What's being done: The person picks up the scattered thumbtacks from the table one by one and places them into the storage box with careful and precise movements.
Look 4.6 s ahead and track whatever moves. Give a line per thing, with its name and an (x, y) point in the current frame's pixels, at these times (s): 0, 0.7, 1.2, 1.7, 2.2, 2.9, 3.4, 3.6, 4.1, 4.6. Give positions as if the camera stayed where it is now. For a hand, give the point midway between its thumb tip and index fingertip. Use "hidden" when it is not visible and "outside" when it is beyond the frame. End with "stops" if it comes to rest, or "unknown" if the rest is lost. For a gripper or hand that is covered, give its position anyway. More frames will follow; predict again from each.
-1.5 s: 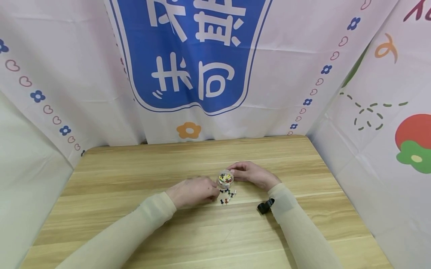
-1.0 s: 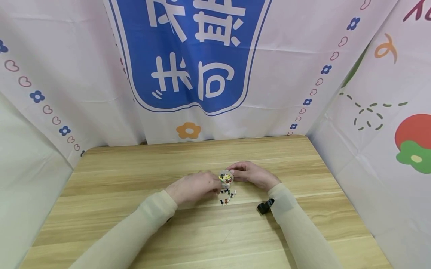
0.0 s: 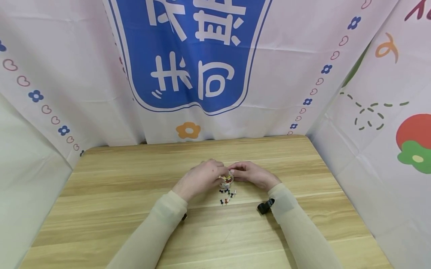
left hand: (220, 180) (219, 201) (216, 204) (218, 195) (220, 178) (221, 194) (220, 204) (220, 205) (220, 204) (221, 199)

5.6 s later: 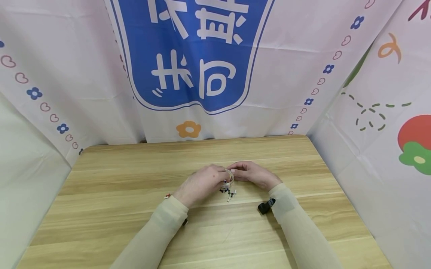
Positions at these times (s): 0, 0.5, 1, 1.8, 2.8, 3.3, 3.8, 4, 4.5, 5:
left hand: (222, 183) (223, 195) (224, 202) (220, 203) (218, 184) (219, 179) unknown

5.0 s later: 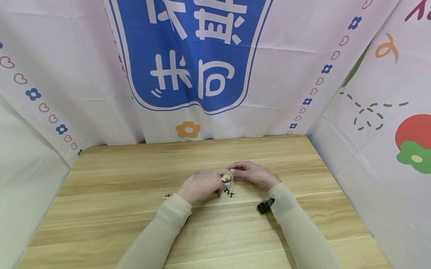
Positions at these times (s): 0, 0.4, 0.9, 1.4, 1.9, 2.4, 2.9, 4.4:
left hand: (212, 195) (206, 195) (209, 188) (213, 176) (218, 182) (224, 193) (223, 196) (224, 191)

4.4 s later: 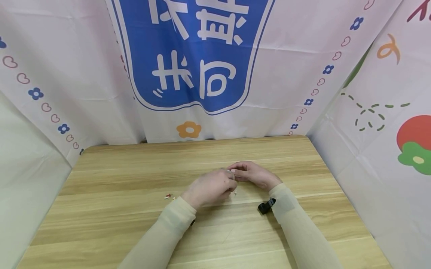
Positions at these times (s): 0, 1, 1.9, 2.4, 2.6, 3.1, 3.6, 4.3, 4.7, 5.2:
left hand: (224, 191) (220, 181) (225, 195) (225, 197) (225, 199) (226, 204) (225, 206) (219, 185) (221, 180) (224, 186)

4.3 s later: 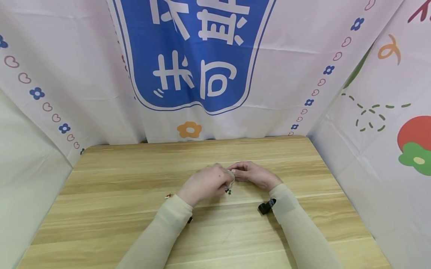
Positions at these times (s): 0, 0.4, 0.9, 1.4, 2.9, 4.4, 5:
left hand: (220, 185) (221, 180) (224, 186) (223, 193) (223, 198) (219, 190) (217, 193)

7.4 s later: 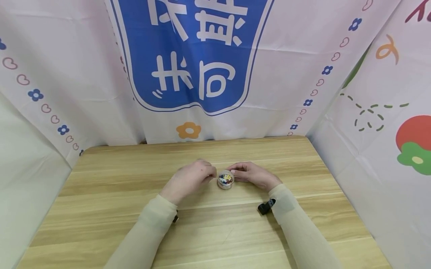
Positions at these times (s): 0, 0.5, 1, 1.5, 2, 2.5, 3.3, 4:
left hand: (207, 178) (186, 186) (167, 196) (168, 201) (171, 199) (187, 195) (212, 182) (213, 177)

